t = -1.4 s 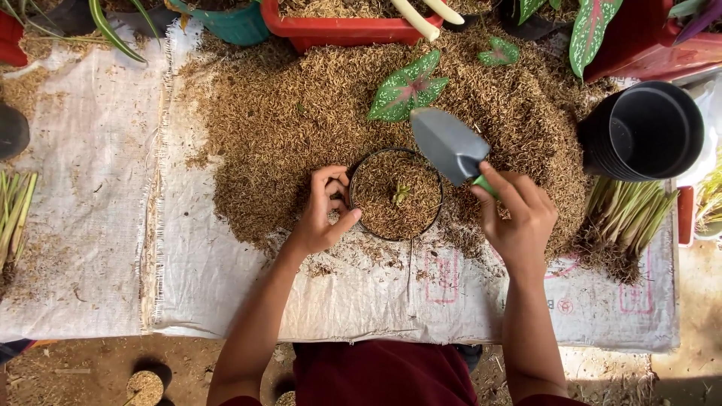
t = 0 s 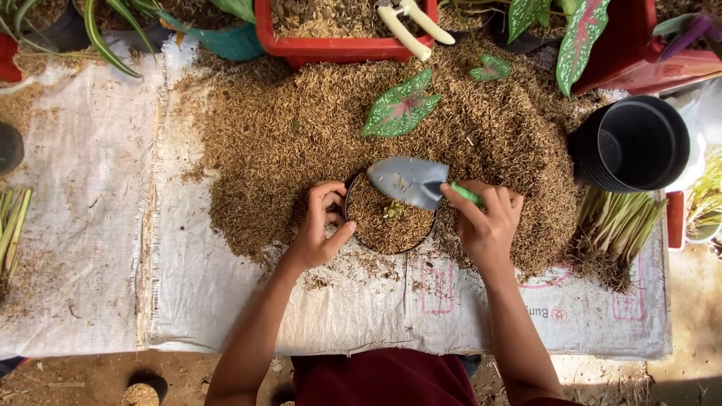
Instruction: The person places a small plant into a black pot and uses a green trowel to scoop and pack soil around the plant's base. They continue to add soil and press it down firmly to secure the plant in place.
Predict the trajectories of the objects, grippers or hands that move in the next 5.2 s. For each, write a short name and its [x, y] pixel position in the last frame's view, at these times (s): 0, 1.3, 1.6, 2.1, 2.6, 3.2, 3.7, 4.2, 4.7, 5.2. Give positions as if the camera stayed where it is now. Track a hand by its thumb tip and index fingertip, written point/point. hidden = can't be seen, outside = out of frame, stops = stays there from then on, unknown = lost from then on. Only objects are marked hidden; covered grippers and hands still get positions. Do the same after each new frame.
garden trowel with green handle: [420, 185] [416, 182] [431, 180] [423, 177] [421, 184] [440, 181] [414, 172] [415, 176] [435, 177] [419, 174]
left hand: [354, 223]/[346, 189] [353, 222]/[347, 189] [348, 210]/[342, 187] [364, 230]/[349, 185] [365, 235]/[347, 185] [356, 227]/[346, 186] [352, 219]/[344, 187] [357, 227]/[345, 187] [349, 215]/[341, 185] [354, 225]/[350, 192]
right hand: [463, 193]/[444, 187] [466, 198]/[436, 187] [473, 191]/[451, 184] [471, 191]/[443, 182] [469, 196]/[442, 189] [479, 193]/[461, 187] [461, 185]/[439, 176] [461, 190]/[438, 184] [470, 189]/[458, 181] [464, 190]/[442, 183]

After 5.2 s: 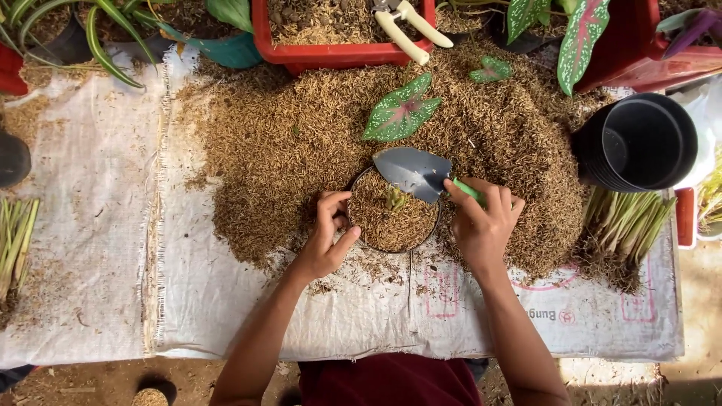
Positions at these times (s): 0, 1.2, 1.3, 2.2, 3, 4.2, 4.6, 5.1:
garden trowel with green handle: [423, 176] [416, 183] [425, 180] [432, 180] [435, 178] [398, 175] [398, 177] [393, 180]
left hand: [359, 229]/[354, 196] [352, 213]/[342, 186] [354, 222]/[343, 189] [349, 217]/[344, 189] [346, 213]/[341, 187] [349, 219]/[335, 188] [347, 221]/[333, 190] [351, 215]/[333, 188]
right hand: [468, 191]/[446, 185] [464, 194]/[439, 192] [473, 190]/[447, 186] [476, 189]/[455, 184] [475, 184]/[461, 180] [434, 167]/[424, 174] [438, 166]/[423, 174] [438, 179]/[424, 184]

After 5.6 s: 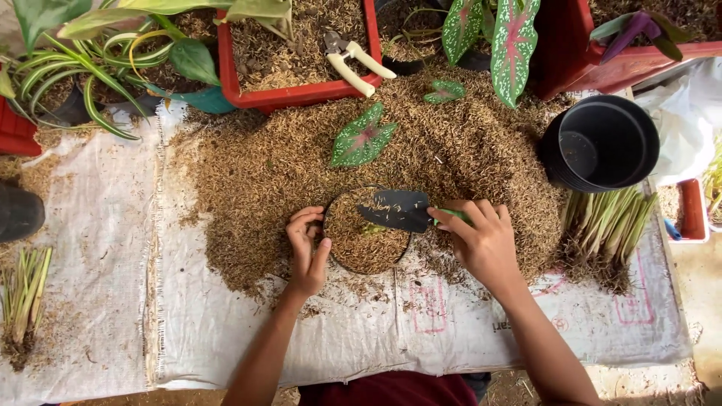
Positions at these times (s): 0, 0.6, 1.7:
garden trowel with green handle: [406, 211] [431, 209] [425, 202]
left hand: [332, 235]/[319, 215] [385, 275]/[339, 207] [375, 268]/[333, 210]
right hand: [441, 220]/[432, 212] [453, 222]/[453, 218] [441, 219]/[439, 211]

